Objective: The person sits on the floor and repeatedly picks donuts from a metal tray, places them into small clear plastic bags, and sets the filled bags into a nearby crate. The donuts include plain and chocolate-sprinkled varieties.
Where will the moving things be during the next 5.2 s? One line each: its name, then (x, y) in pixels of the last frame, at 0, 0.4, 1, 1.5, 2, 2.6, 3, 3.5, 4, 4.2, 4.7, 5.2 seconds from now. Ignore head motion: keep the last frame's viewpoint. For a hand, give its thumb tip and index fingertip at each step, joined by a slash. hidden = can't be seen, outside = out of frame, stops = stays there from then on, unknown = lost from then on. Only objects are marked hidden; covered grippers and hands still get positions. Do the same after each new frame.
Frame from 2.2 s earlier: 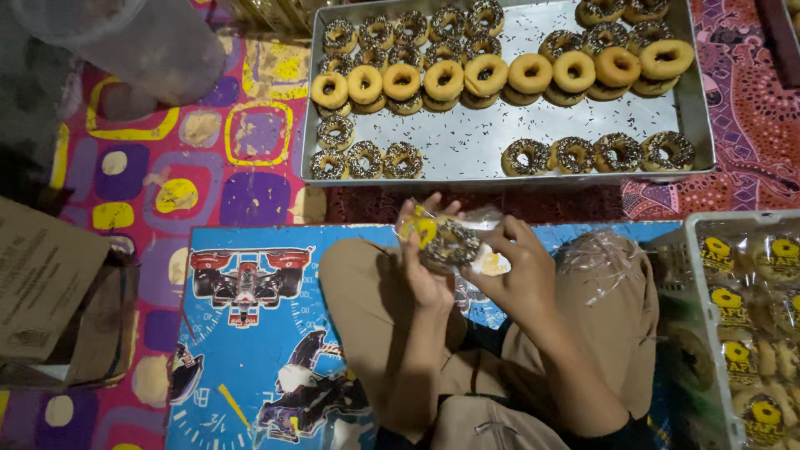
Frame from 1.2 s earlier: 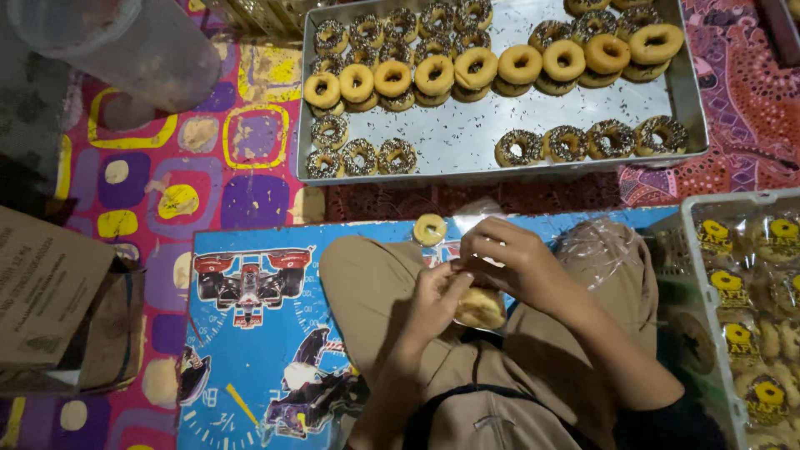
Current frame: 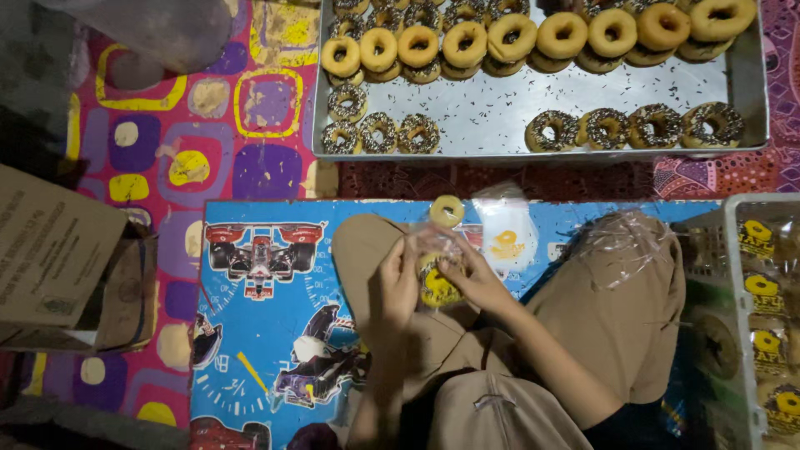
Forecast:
chocolate-sprinkled donut: (439, 280) (420, 257) (421, 216) (450, 206) stops
clear plastic bag with yellow logo: (438, 269) (420, 251) (420, 219) (450, 206) stops
chocolate-sprinkled donut: (418, 134) (418, 134) (418, 134) (418, 134) (418, 134) (418, 134) (418, 134) (444, 170) (421, 206) (422, 218) (510, 270) (514, 304)
clear plastic bag with yellow logo: hidden hidden hidden (501, 228) (516, 243) (533, 210) (363, 200) (371, 177) (404, 191) (416, 210) (511, 267) (520, 300)
left hand: (417, 237)/(428, 233) (386, 215)/(387, 222) (412, 218)/(401, 221) (485, 209)/(474, 195) (516, 218)/(517, 219) (546, 253)/(554, 241) (352, 201)/(361, 187) (344, 178)/(357, 163) (403, 206)/(406, 156) (407, 216)/(417, 174) (474, 258)/(482, 240) (503, 275)/(506, 263)
right hand: (442, 261)/(440, 225) (437, 217)/(437, 223) (490, 222)/(490, 214) (510, 228)/(509, 228) (527, 252)/(521, 246) (533, 247)/(534, 219) (456, 148)/(435, 115) (454, 185)/(459, 142) (438, 234)/(435, 179) (477, 246)/(472, 221) (505, 257)/(508, 237) (521, 275)/(512, 253)

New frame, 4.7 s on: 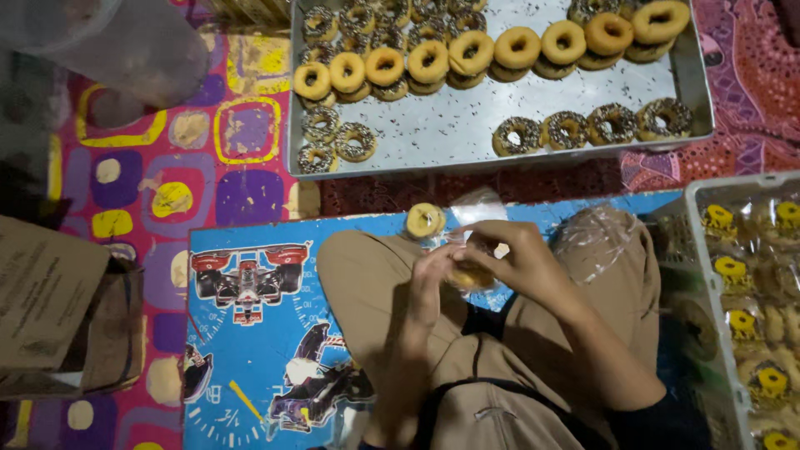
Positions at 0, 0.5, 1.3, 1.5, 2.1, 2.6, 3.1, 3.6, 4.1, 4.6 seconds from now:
chocolate-sprinkled donut: (472, 269) (473, 300) (432, 271) (424, 288) (390, 269) (423, 211) (426, 218) stops
clear plastic bag with yellow logo: (470, 265) (473, 296) (430, 262) (424, 279) (390, 275) (423, 213) (426, 220) stops
chocolate-sprinkled donut: (516, 136) (516, 136) (516, 136) (516, 136) (516, 136) (516, 136) (516, 136) (515, 134) (481, 107) (469, 197)
clear plastic bag with yellow logo: hidden hidden hidden hidden hidden (482, 233) (501, 200) (373, 229) (379, 231) (396, 216)
left hand: (443, 263)/(450, 245) (467, 275)/(471, 264) (398, 255)/(406, 239) (400, 245)/(406, 248) (370, 272)/(365, 271) (417, 208)/(404, 197) (504, 247)/(508, 227) (354, 226)/(364, 224) (356, 228)/(360, 216) (372, 217)/(385, 201)
right hand: (467, 257)/(467, 238) (481, 272)/(469, 251) (422, 273)/(436, 215) (429, 257)/(421, 242) (434, 268)/(431, 274) (485, 225)/(485, 223) (490, 245)/(490, 206) (501, 144)/(539, 111) (471, 125)/(506, 93) (477, 208)/(490, 181)

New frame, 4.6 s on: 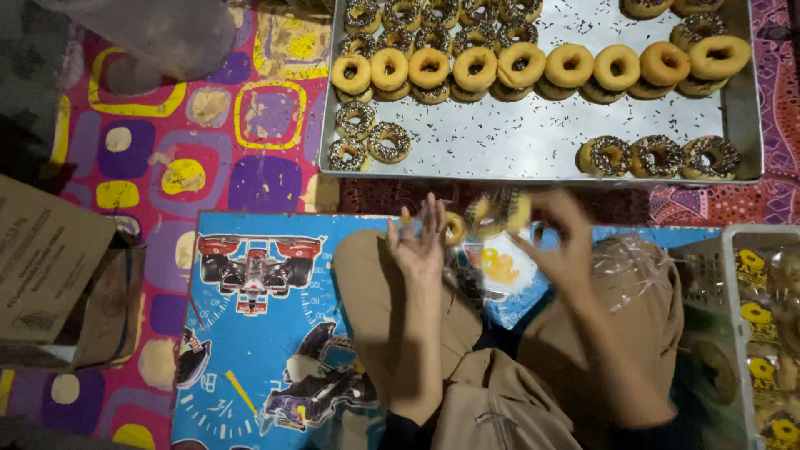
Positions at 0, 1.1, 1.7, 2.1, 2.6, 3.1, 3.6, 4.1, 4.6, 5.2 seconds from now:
chocolate-sprinkled donut: (450, 228) (450, 228) (450, 228) (450, 228) (450, 228) (450, 228) (450, 228) (450, 228) (450, 228) (467, 301)
clear plastic bag with yellow logo: (450, 230) (450, 230) (450, 230) (450, 230) (450, 230) (450, 230) (450, 230) (450, 230) (450, 230) (467, 299)
chocolate-sprinkled donut: (498, 212) (448, 241) (488, 288) (509, 338) (492, 321) (466, 271) (441, 304) (406, 297) (503, 290) (518, 304)
clear plastic bag with yellow logo: (412, 222) (439, 234) (485, 284) (516, 336) (500, 317) (467, 268) (444, 293) (408, 300) (510, 289) (541, 304)
left hand: (388, 221)/(402, 205) (452, 249)/(466, 208) (443, 251)/(464, 237) (517, 310)/(520, 306) (490, 297)/(501, 297) (464, 294)/(434, 256) (421, 259)/(421, 261) (383, 302)/(383, 306) (444, 259)/(456, 214) (474, 269)/(490, 274)
right hand: (507, 226)/(524, 200) (487, 276)/(495, 250) (512, 303)/(503, 287) (521, 307)/(532, 292) (553, 265)/(555, 253) (457, 290)/(486, 230) (464, 265)/(459, 266) (429, 306)/(431, 300) (494, 303)/(514, 263) (521, 331)/(548, 261)

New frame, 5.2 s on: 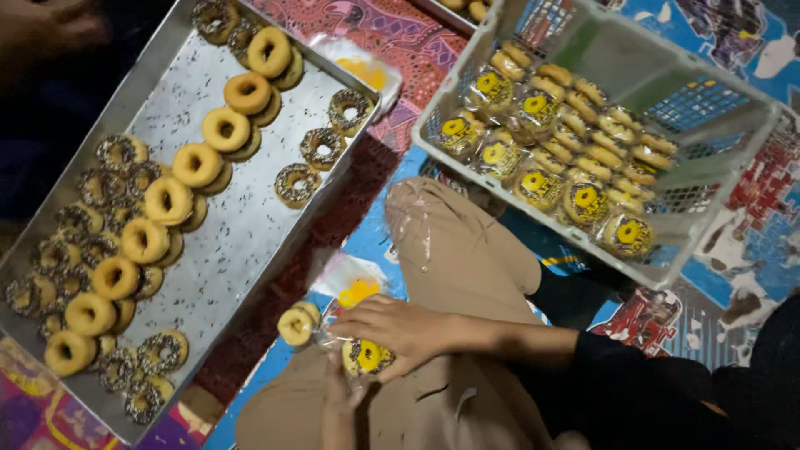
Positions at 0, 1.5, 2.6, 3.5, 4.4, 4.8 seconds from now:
chocolate-sprinkled donut: (295, 326) (277, 329) hidden hidden hidden hidden
clear plastic bag with yellow logo: hidden hidden hidden (348, 287) (241, 337) outside
left hand: (332, 347)/(357, 319) (318, 324)/(288, 301) (291, 335)/(315, 309) (312, 421)/(292, 424) (280, 383)/(247, 367) outside

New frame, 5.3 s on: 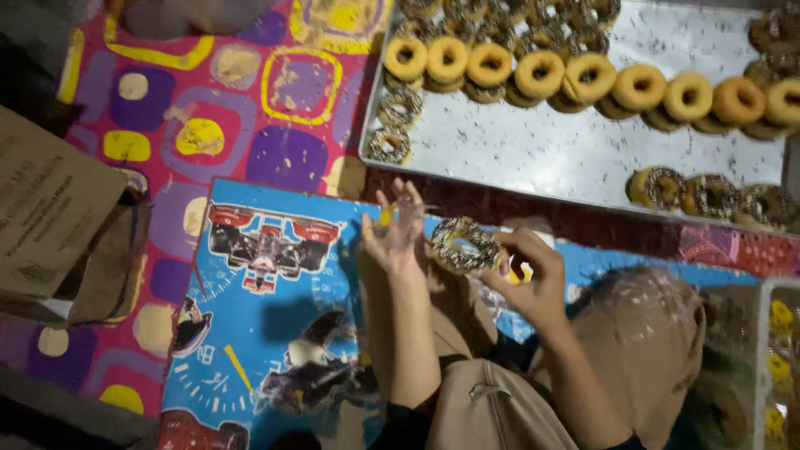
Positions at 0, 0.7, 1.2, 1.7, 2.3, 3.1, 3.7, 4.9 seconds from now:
chocolate-sprinkled donut: (465, 245) (556, 366) (590, 416) (503, 297) (495, 333) (432, 272) (471, 235) (471, 235)
clear plastic bag with yellow logo: (394, 217) (542, 350) (577, 399) (497, 294) (494, 319) (430, 274) (471, 235) (471, 235)
chocolate-sprinkled donut: (399, 106) (399, 106) (399, 106) (399, 106) (399, 106) (399, 106) (399, 106) (427, 127)
clear plastic bag with yellow logo: hidden hidden hidden hidden hidden hidden (522, 278) (376, 224)
left hand: (364, 214)/(376, 189) (498, 282)/(513, 268) (584, 378)/(583, 368) (502, 316)/(479, 269) (492, 298)/(495, 298) (424, 273)/(416, 276) (527, 260)/(508, 261) (349, 219)/(369, 203)
right hand: (475, 266)/(488, 231) (561, 349)/(560, 339) (618, 407)/(621, 380) (602, 338)/(613, 297) (512, 306)/(509, 287) (494, 275)/(494, 274) (527, 283)/(527, 276) (442, 150)/(451, 124)

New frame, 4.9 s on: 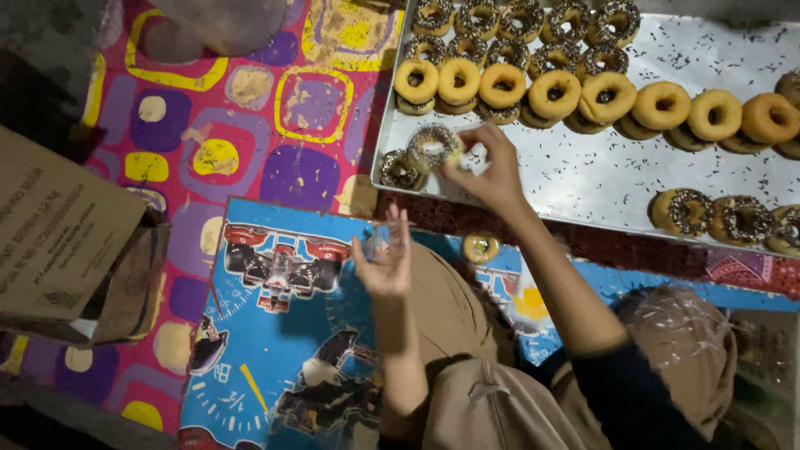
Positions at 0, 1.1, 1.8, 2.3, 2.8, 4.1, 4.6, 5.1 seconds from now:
chocolate-sprinkled donut: (435, 148) outside (515, 369) (549, 376) (493, 305) (487, 254) stops
clear plastic bag with yellow logo: (381, 243) (599, 447) (516, 366) (548, 367) (495, 309) (487, 256) stops
chocolate-sprinkled donut: (401, 170) (401, 170) (401, 170) (401, 170) (401, 170) (401, 170) (401, 170) (422, 167)
clear plastic bag with yellow logo: hidden hidden hidden hidden hidden (578, 305) (387, 267) (358, 244)
left hand: (354, 237)/(374, 220) (578, 386)/(584, 374) (499, 347)/(508, 321) (522, 340)/(527, 319) (476, 308)/(470, 301) (601, 348)/(614, 327) (363, 260)/(384, 257) (330, 240)/(355, 220)
right hand: (450, 170)/(459, 144) (605, 401)/(610, 377) (700, 345)/(692, 302) (529, 357)/(563, 299) (513, 300)/(507, 299) (573, 335)/(579, 306) (433, 255)/(433, 230) (429, 194)/(430, 154)

